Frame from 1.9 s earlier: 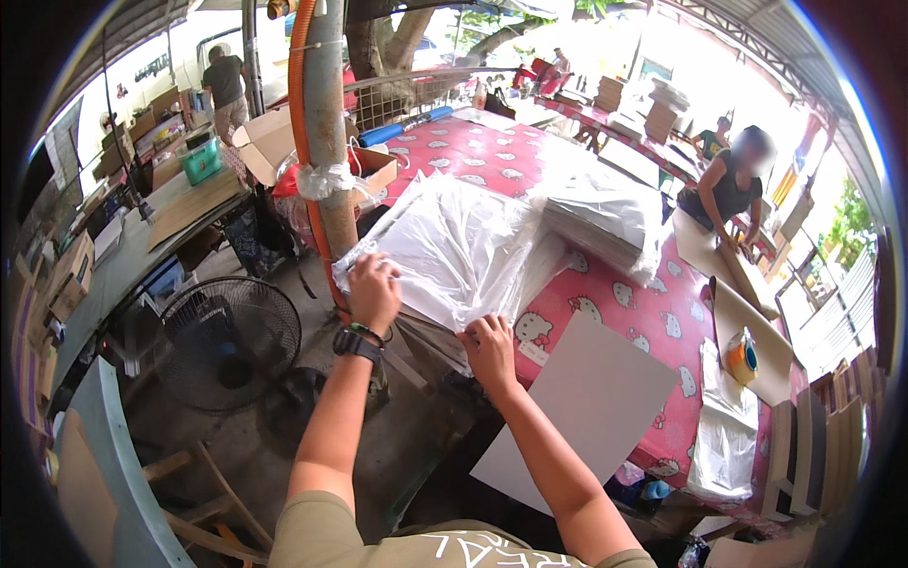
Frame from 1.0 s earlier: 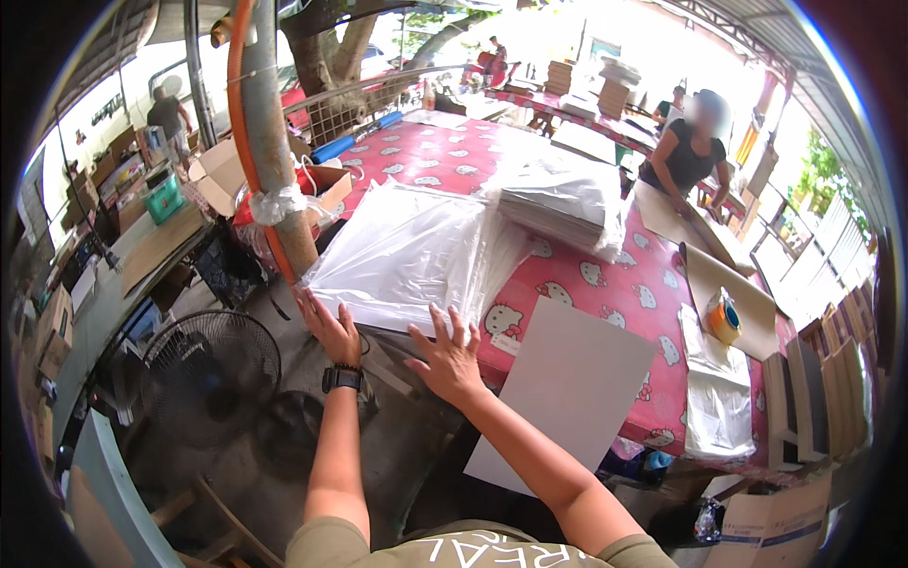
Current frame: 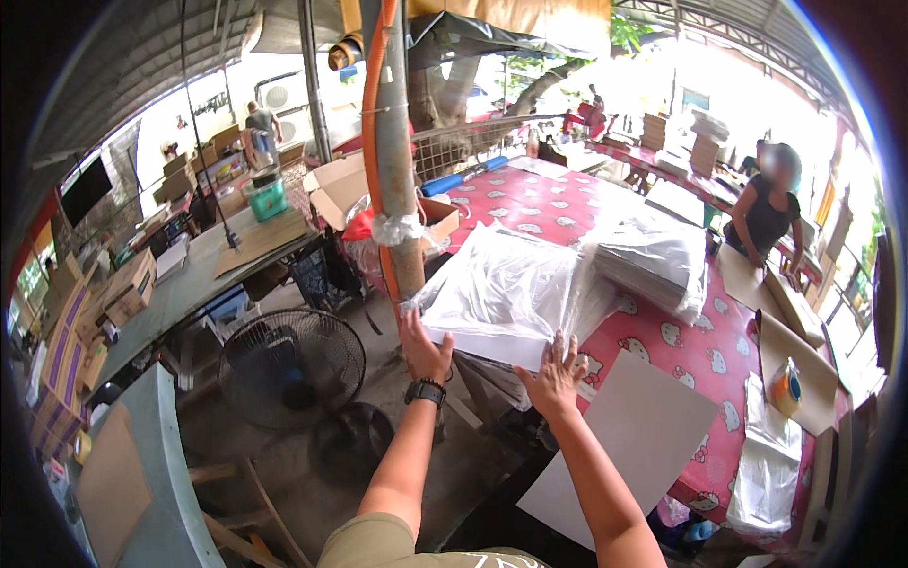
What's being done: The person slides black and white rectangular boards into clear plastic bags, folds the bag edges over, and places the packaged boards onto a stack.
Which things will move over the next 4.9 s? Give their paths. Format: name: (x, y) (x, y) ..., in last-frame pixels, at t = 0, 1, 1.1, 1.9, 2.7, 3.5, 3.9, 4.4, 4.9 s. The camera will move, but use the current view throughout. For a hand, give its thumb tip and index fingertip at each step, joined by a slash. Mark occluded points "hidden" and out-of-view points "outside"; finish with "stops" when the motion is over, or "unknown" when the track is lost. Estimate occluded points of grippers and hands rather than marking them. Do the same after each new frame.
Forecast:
clear plastic bag: (766, 469) (766, 469) (766, 469) (769, 482) (763, 478) (650, 530) (647, 507) (613, 508) (612, 494)
left hand: (449, 329)/(415, 309) (417, 340)/(405, 326) (430, 347)/(416, 331) (469, 471)/(469, 464) (473, 483)/(473, 475) (639, 480)/(634, 482) (625, 457)/(625, 456) (624, 453)/(629, 449) (616, 446)/(616, 452)
right hand: (520, 366)/(552, 342) (640, 483)/(641, 481) (659, 483)/(659, 481) (735, 504)/(737, 501) (755, 499)/(752, 500) (657, 458)/(654, 460) (634, 459)/(639, 457) (626, 459)/(631, 464) (629, 452)/(630, 457)

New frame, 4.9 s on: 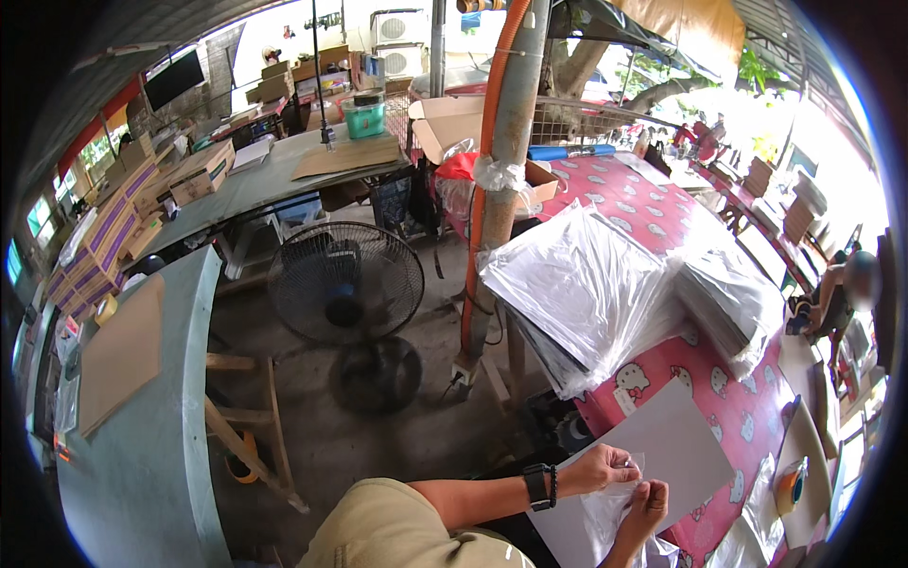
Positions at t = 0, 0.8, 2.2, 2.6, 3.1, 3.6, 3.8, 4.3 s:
clear plastic bag: (610, 518) (607, 514) (663, 490) (692, 437) (684, 452) (707, 469) (708, 461) (632, 507)
left hand: (636, 472)/(633, 478) (578, 463)/(579, 448) (583, 380)/(608, 385) (645, 376)/(662, 355) (641, 390)/(661, 388) (653, 387)/(660, 394) (625, 398)/(636, 397) (506, 477)/(507, 483)
right hand: (644, 483)/(642, 489) (690, 504)/(683, 510) outside/(600, 564) (717, 479)/(723, 469) (707, 488)/(714, 479) (720, 512)/(713, 503) (692, 526)/(690, 513) outside

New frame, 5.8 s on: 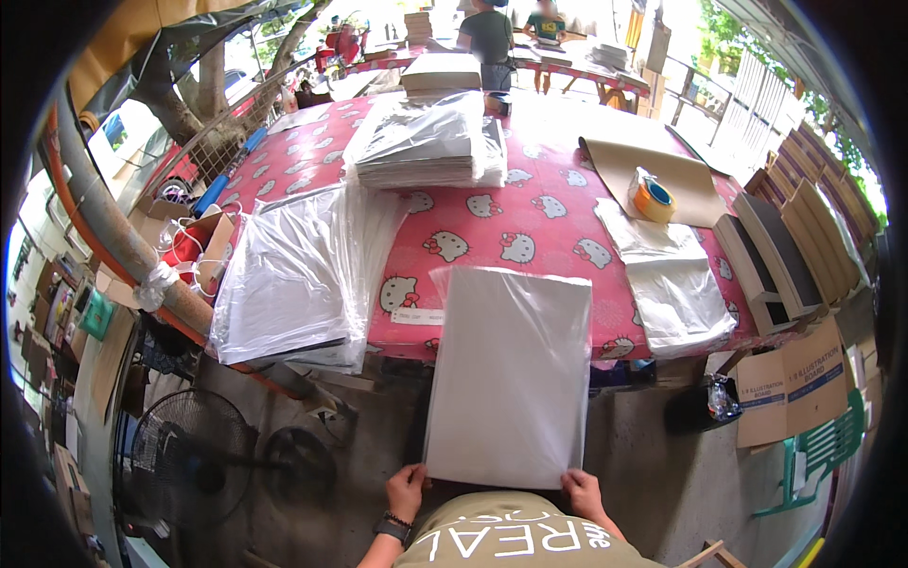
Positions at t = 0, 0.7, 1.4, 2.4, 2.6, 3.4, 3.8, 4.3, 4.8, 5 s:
black and white rectangular board: (509, 381) (499, 300) (446, 231) (289, 275) (279, 275) (293, 272) stops
clear plastic bag: (509, 376) (498, 298) (444, 231) (290, 275) (280, 275) (293, 272) stops
left hand: (425, 467)/(424, 467) (516, 404)/(523, 361) (358, 280)/(339, 274) (333, 330)/(315, 296) (331, 320)/(325, 307) (356, 338)/(353, 336) (360, 339)/(335, 310) (352, 329)/(336, 309) (343, 331)/(333, 317) (345, 327)/(338, 318)
right hand: (564, 476)/(561, 483) (576, 374)/(576, 374) (572, 396)/(576, 381) (520, 420)/(517, 412) (512, 425)/(507, 418) (516, 428)/(512, 422) (518, 430)/(513, 424) (563, 463)/(569, 440) (579, 457)/(586, 441) (579, 459)/(585, 444)

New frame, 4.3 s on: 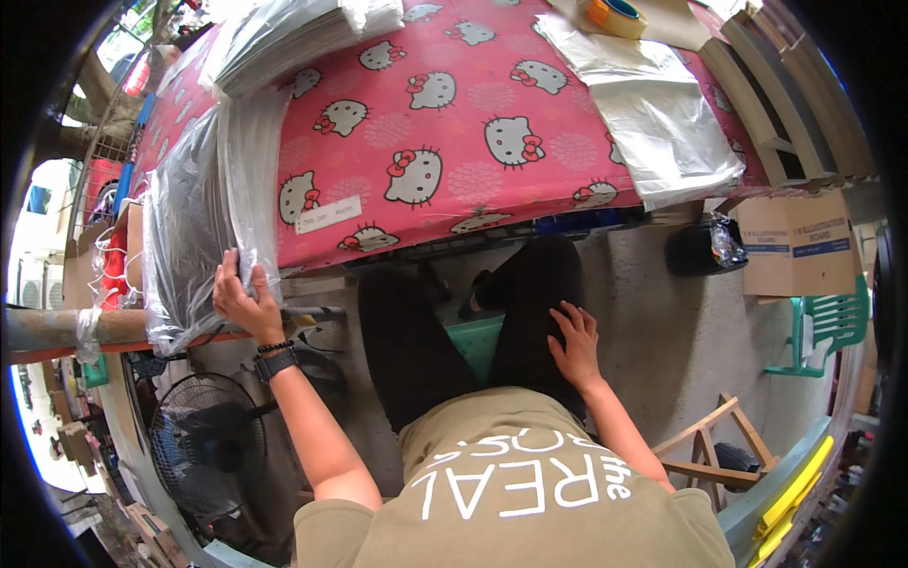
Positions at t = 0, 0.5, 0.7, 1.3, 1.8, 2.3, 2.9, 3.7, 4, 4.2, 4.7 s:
left hand: (257, 265)/(234, 251) (255, 268)/(239, 258) (254, 263)/(244, 256) (259, 254)/(246, 252) outside (345, 10)/(332, 24) (340, 20)/(332, 19) (341, 40)/(329, 28) (339, 40)/(325, 27) (339, 39)/(324, 27) (275, 58)/(248, 55)
right hand: (552, 341)/(555, 313) (574, 323)/(579, 303) (574, 325)/(579, 306) (582, 324)/(589, 310) (583, 312)/(584, 303) (581, 255)/(579, 247) (582, 226)/(580, 219) (591, 230)/(590, 225) (605, 233)/(603, 228) (622, 243)/(620, 238) (633, 200)/(620, 194)

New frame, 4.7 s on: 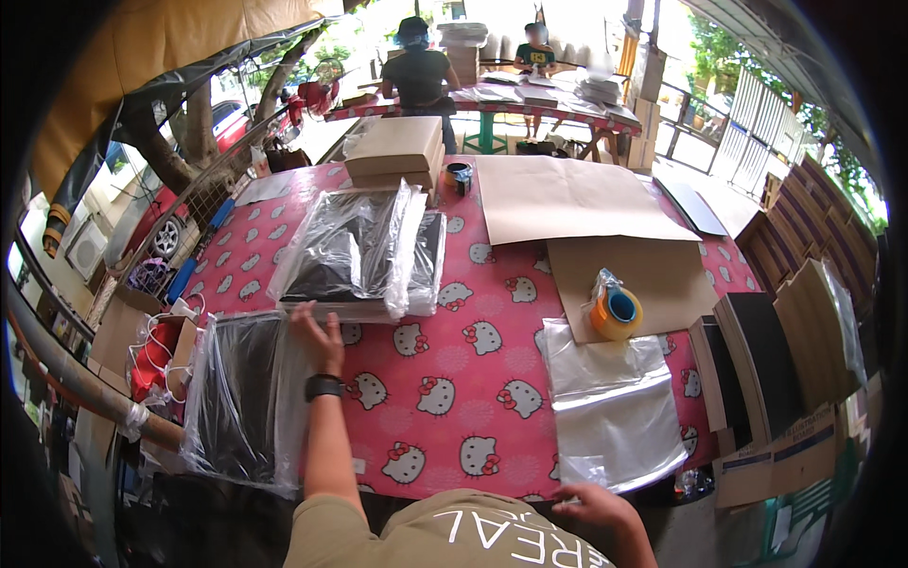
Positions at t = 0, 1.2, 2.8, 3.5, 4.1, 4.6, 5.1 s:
black and white rectangular board: (241, 395) (247, 391) (348, 471) (321, 434) (331, 446) stops
clear plastic bag: (241, 395) (247, 391) (348, 471) (321, 434) (331, 446) stops
stack of bagged boards: (250, 399) (253, 395) (355, 463) (327, 430) (336, 440) stops
left hand: (332, 315)/(312, 302) (218, 402)/(219, 401) unknown
right hand: (555, 508)/(552, 497) (294, 474)/(311, 458) (451, 511)/(465, 500) (390, 465)/(404, 428) (389, 433)/(409, 413) (379, 416)/(394, 406) (362, 405)/(395, 382)

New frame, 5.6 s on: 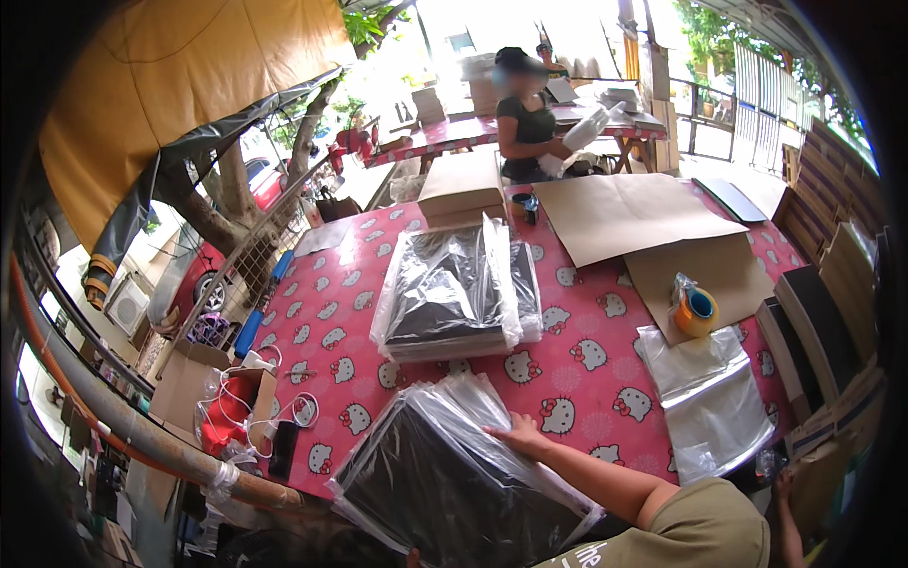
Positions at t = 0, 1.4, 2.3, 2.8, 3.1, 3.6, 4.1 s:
black and white rectangular board: (454, 480) (403, 395) (456, 423) (485, 428) (502, 430) (511, 441) (514, 455)
clear plastic bag: (454, 480) (403, 395) (456, 423) (485, 428) (502, 430) (511, 441) (514, 455)
stack of bagged boards: (460, 473) (420, 380) (463, 386) (480, 386) (496, 389) (497, 398) (499, 411)
left hand: (427, 535)/(429, 526) (380, 491)/(375, 476) (412, 446)/(407, 429) (416, 461)/(414, 446) (333, 381)/(333, 340) (345, 393)/(356, 365) (415, 350)/(376, 301)
right hand: (484, 431)/(513, 414) (528, 451)/(530, 392) (537, 447)/(545, 387) (596, 382)/(585, 328) (596, 371)/(585, 348) (589, 386)/(586, 370) (593, 407)/(587, 385)

